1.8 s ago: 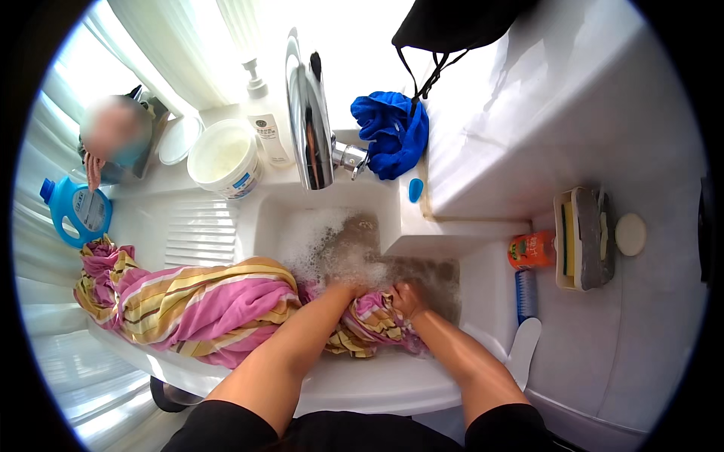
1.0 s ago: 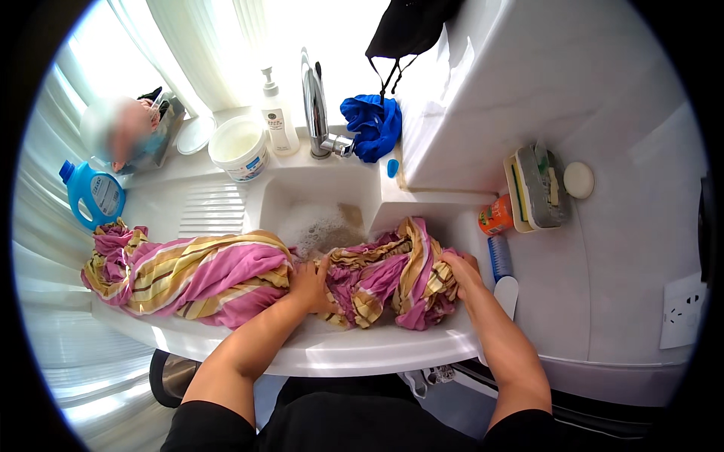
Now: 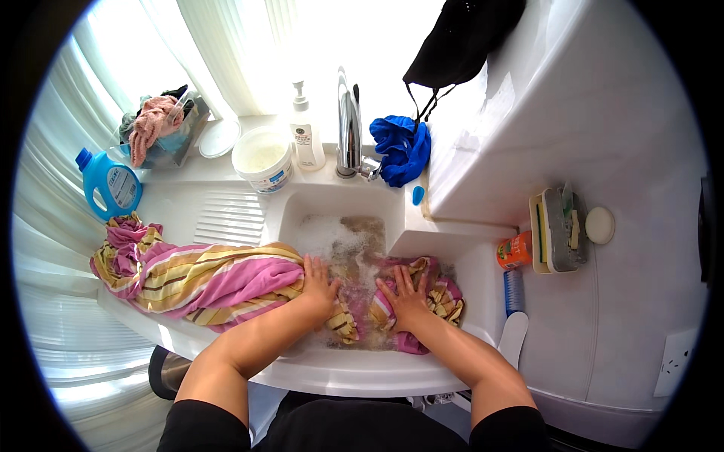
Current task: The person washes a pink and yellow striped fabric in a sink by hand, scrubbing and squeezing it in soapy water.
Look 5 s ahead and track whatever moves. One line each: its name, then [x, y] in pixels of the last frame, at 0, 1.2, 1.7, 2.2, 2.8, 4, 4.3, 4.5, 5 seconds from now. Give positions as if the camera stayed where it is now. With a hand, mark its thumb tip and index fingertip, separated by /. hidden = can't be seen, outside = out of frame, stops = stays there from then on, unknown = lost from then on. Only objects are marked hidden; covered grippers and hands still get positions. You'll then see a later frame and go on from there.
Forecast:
pink and yellow striped fabric: [262, 285] [265, 292] [259, 295] [260, 292] [259, 295] [258, 293] [258, 303] [258, 306] [254, 290]
left hand: [331, 317]/[340, 280] [246, 238]/[244, 252] [343, 320]/[338, 270] [338, 261]/[323, 255] [355, 317]/[347, 315] [359, 282]/[349, 277] [366, 328]/[350, 293] [356, 306]/[344, 286] [339, 256]/[331, 264]
right hand: [391, 325]/[381, 282] [432, 279]/[429, 280] [354, 321]/[360, 273] [347, 267]/[360, 254] [353, 319]/[354, 297] [386, 316]/[390, 301] [366, 345]/[359, 305] [356, 327]/[359, 302] [349, 261]/[359, 266]

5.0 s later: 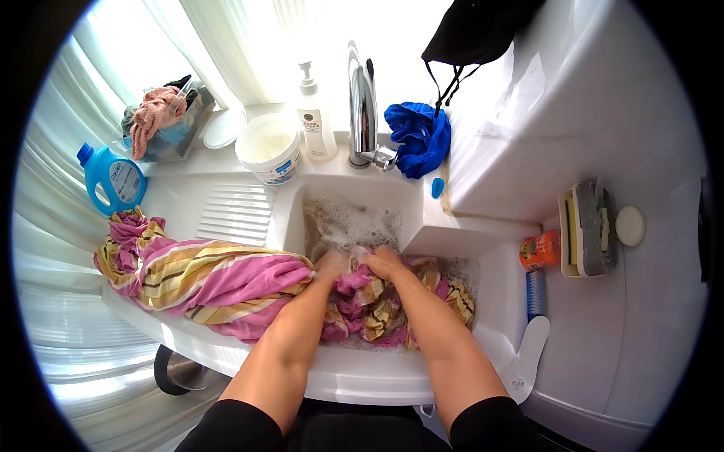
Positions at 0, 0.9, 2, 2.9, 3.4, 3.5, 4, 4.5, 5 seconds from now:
pink and yellow striped fabric: [260, 288] [263, 302] [258, 293] [260, 300] [265, 299] [265, 301] [260, 307] [261, 288] [258, 292]
left hand: [350, 253]/[341, 262] [342, 287]/[337, 273] [347, 295]/[346, 290] [346, 255]/[339, 250] [373, 321]/[364, 301] [375, 323]/[360, 299] [364, 286]/[359, 280] [362, 269]/[368, 284] [357, 278]/[341, 256]
right hand: [361, 259]/[371, 264] [358, 304]/[358, 273] [385, 289]/[387, 271] [353, 263]/[355, 248] [387, 352]/[383, 309] [385, 346]/[378, 309] [366, 311]/[372, 286] [363, 275]/[377, 282] [361, 288]/[360, 259]

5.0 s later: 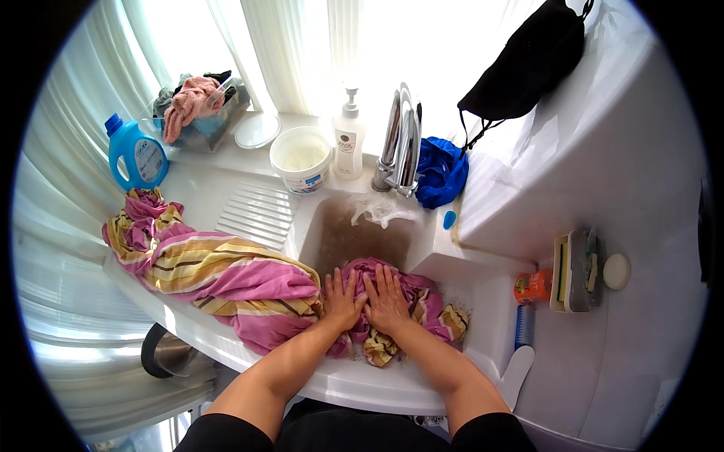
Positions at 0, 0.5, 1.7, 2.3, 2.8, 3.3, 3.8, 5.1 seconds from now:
left hand: [362, 291]/[350, 268] [357, 283]/[347, 271] [355, 286]/[352, 283] [372, 348]/[365, 324] [370, 307]/[358, 307] [361, 287]/[350, 272] [312, 314]/[319, 287] [341, 287]/[339, 270]
right hand: [365, 301]/[368, 274] [359, 277]/[367, 264] [370, 308]/[372, 292] [380, 356]/[382, 313] [371, 332]/[372, 309] [406, 297]/[400, 300] [507, 280]/[472, 270] [360, 290]/[371, 264]

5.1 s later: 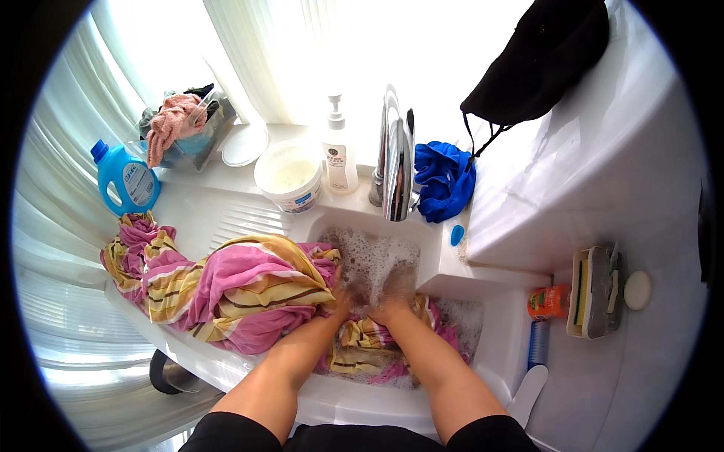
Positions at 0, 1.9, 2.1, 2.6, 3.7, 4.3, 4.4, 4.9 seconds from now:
pink and yellow striped fabric: [269, 294] [265, 281] [265, 279] [271, 299] [269, 301] [258, 313] stops
left hand: [348, 299]/[345, 282] [353, 294]/[353, 273] [379, 260]/[371, 254] [371, 353]/[354, 335] [376, 352]/[349, 350] [314, 286]/[335, 278] [333, 302]/[339, 283] [365, 297]/[359, 290]
right hand: [365, 306]/[377, 277] [355, 314]/[365, 289] [361, 319]/[374, 296] [384, 389]/[372, 360] [436, 324]/[452, 310] [367, 381]/[361, 356] [379, 362]/[388, 315] [371, 322]/[375, 305]

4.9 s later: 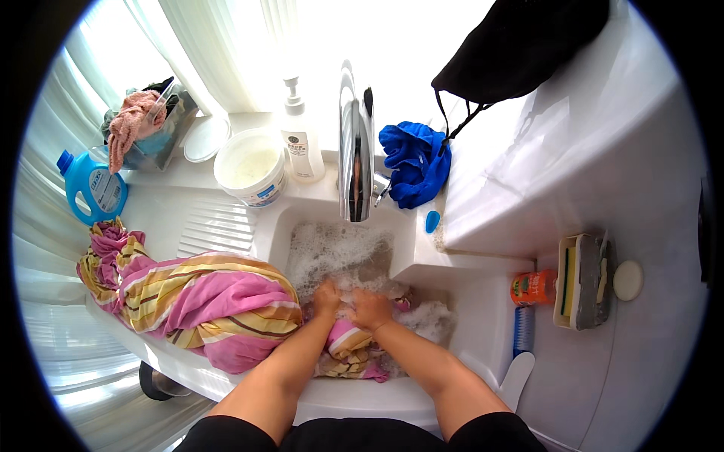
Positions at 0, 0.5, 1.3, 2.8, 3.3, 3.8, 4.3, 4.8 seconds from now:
pink and yellow striped fabric: [232, 308] [239, 299] [232, 311] [241, 300] [228, 308] [236, 309] [243, 299] [219, 311]
left hand: [340, 288]/[335, 280] [351, 276]/[343, 282] [345, 294]/[341, 298] [368, 297]/[367, 288] [356, 363]/[343, 321] [365, 310]/[359, 305] [379, 281]/[363, 277] [316, 349]/[305, 329]
right hand: [348, 314]/[352, 296] [356, 317]/[364, 282] [348, 321]/[357, 303] [425, 289]/[428, 289] [352, 374]/[351, 333] [367, 343]/[367, 309] [416, 295]/[419, 301] [352, 368]/[353, 347]

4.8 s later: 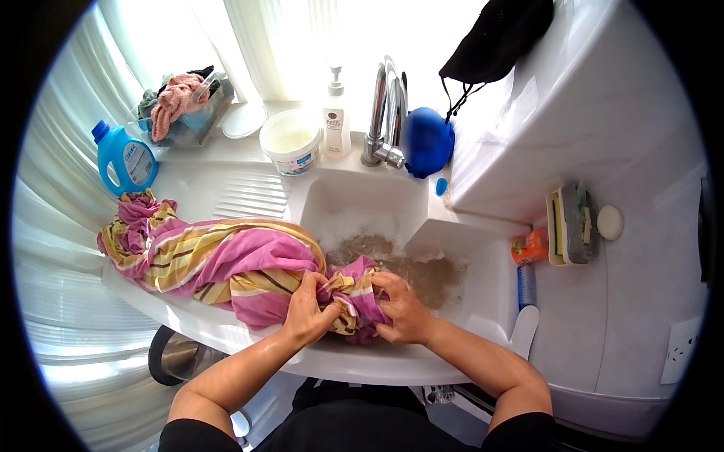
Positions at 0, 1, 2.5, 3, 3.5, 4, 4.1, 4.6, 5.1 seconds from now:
pink and yellow striped fabric: [251, 266] [264, 270] [283, 269] [269, 282] [280, 267] [292, 278] [289, 275] [274, 275] [269, 267]
left hand: [342, 299]/[331, 282] [377, 235]/[369, 238] [329, 225]/[321, 227] [372, 301]/[365, 288] [347, 290]/[348, 283] [344, 297]/[349, 290] [347, 303]/[356, 287] [373, 313]/[375, 292] [368, 220]/[351, 209]
right hand: [373, 322]/[374, 301] [395, 264]/[403, 253] [453, 294]/[468, 268] [399, 326]/[399, 297] [451, 290]/[444, 272] [496, 275]/[492, 258] [477, 289]/[470, 272] [398, 309]/[401, 283] [457, 268]/[462, 273]

